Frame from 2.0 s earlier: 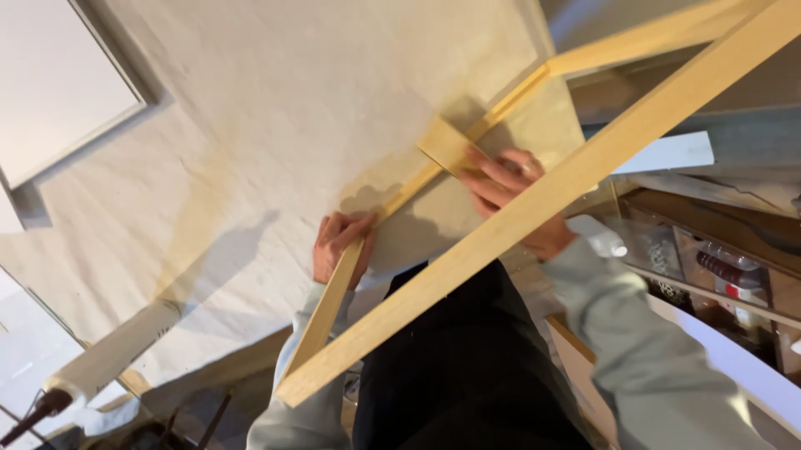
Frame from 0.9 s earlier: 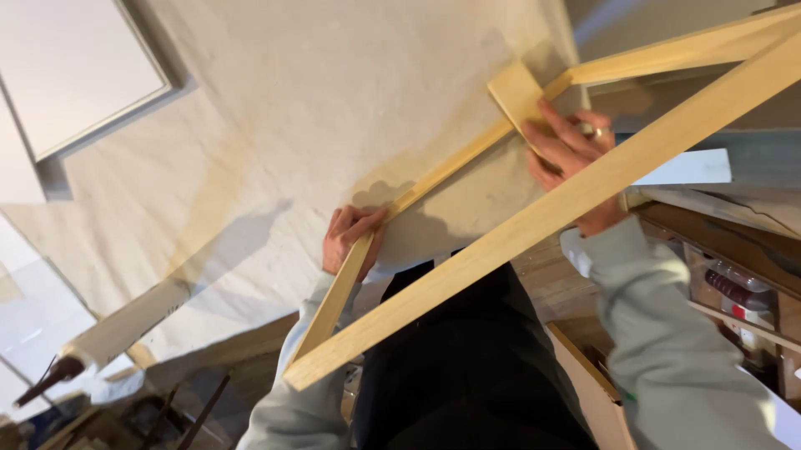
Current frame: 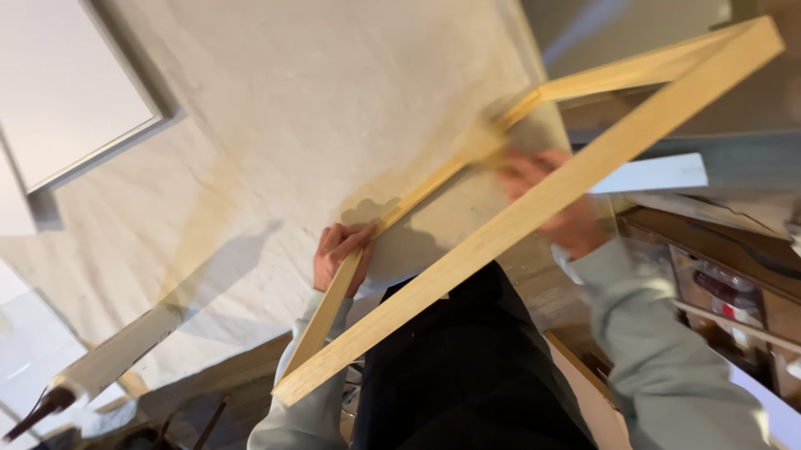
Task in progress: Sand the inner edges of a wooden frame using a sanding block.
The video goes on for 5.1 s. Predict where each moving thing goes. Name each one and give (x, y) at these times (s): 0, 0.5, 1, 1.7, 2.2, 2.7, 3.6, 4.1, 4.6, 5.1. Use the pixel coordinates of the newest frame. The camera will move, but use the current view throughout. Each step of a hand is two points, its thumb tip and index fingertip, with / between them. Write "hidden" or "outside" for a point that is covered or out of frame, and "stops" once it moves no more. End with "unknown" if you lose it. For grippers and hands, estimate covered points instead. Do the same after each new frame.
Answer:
rectangular wooden frame: (509, 212) (507, 210) (507, 214) (507, 209) (499, 218) (492, 220) (493, 219) (494, 219) (465, 208) (357, 113)
yellow sanding block: (492, 150) (483, 123) (521, 122) (514, 108) (516, 135) (495, 124) (512, 110) (534, 119) (521, 109) (516, 114)
left hand: (369, 245)/(372, 227) (370, 248)/(374, 228) (367, 247)/(370, 228) (369, 247)/(373, 228) (369, 244)/(372, 225) (371, 243)/(374, 225) (372, 246)/(376, 226) (371, 244)/(373, 225) (363, 262)/(359, 239) (348, 247)/(342, 237)
right hand: (506, 183)/(500, 173) (506, 174)/(497, 151) (527, 170)/(518, 146) (517, 168)/(511, 143) (527, 172)/(519, 151) (519, 168)/(512, 142) (522, 167)/(518, 138) (516, 166)/(508, 142) (533, 160)/(526, 132) (529, 159)/(524, 135)

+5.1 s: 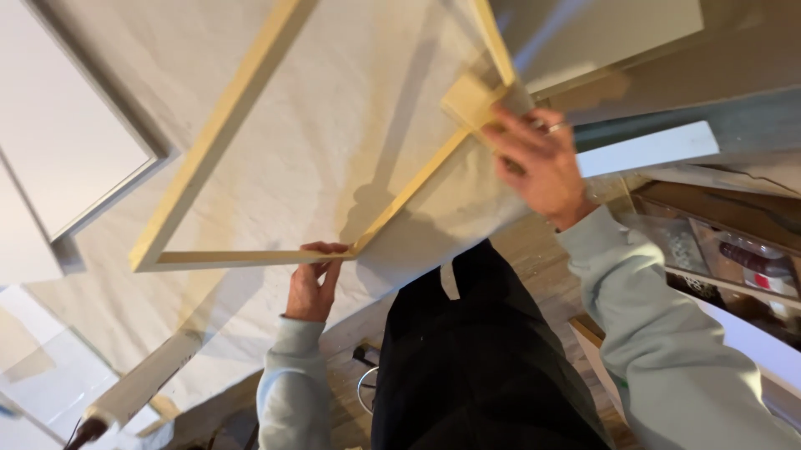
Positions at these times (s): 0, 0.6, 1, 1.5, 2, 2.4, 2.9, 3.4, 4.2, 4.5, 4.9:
rectangular wooden frame: (332, 131) (326, 122) (317, 116) (324, 126) (314, 126) (314, 129) (330, 142) (332, 154) (344, 169) (344, 165) (348, 171)
yellow sanding block: (482, 114) (483, 99) (467, 142) (482, 101) (426, 174) (425, 168) (410, 162) (379, 231) (378, 227) (370, 235) (361, 232)
left hand: (339, 261)/(332, 253) (338, 259)/(328, 249) (337, 255)/(327, 244) (338, 256)/(329, 246) (333, 253)/(321, 241) (329, 253)/(318, 240) (335, 251)/(321, 236) (332, 248)/(316, 227) (332, 249)/(291, 210) (332, 246)/(289, 208) (335, 246)/(297, 208)
right hand: (502, 156)/(492, 134) (500, 154)/(486, 128) (497, 165)/(483, 141) (490, 161)/(478, 136) (462, 196)/(443, 176) (448, 204)/(429, 187) (423, 216)/(407, 197) (408, 251)/(389, 233) (387, 265)/(374, 246) (389, 270)/(374, 252) (377, 269)/(364, 257)

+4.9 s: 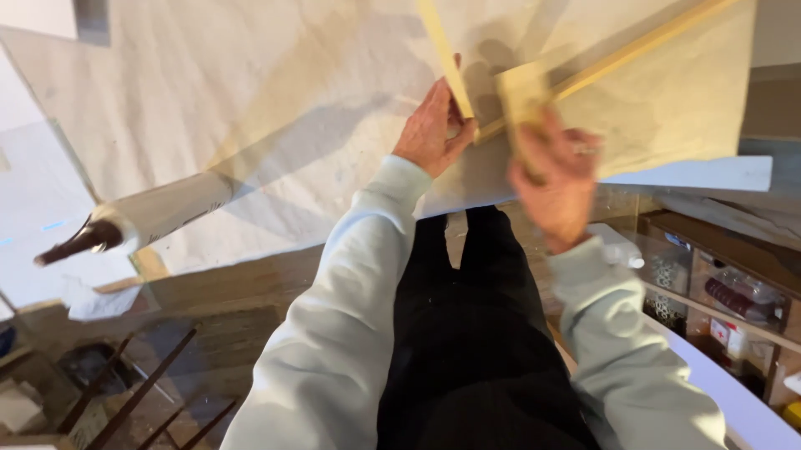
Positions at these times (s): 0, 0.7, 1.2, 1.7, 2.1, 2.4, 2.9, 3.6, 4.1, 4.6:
rectangular wooden frame: (553, 27) (550, 27) (552, 23) outside (521, 26) (538, 25) (546, 13) outside outside outside
yellow sanding block: (528, 112) (501, 133) (573, 105) (764, 96) (728, 195) (730, 220) (798, 158) outside outside outside
left hand: (471, 127)/(454, 59) (469, 126)/(452, 54) (470, 129)/(453, 56) (476, 139)/(472, 108) (540, 186)/(528, 170) (540, 211)/(531, 198) (591, 177)/(589, 171) outside outside outside
right hand: (520, 166)/(522, 143) (495, 179)/(498, 152) (551, 158)/(556, 127) (732, 118)/(770, 82) (723, 204)/(735, 195) (750, 218)/(758, 191) outside outside outside outside

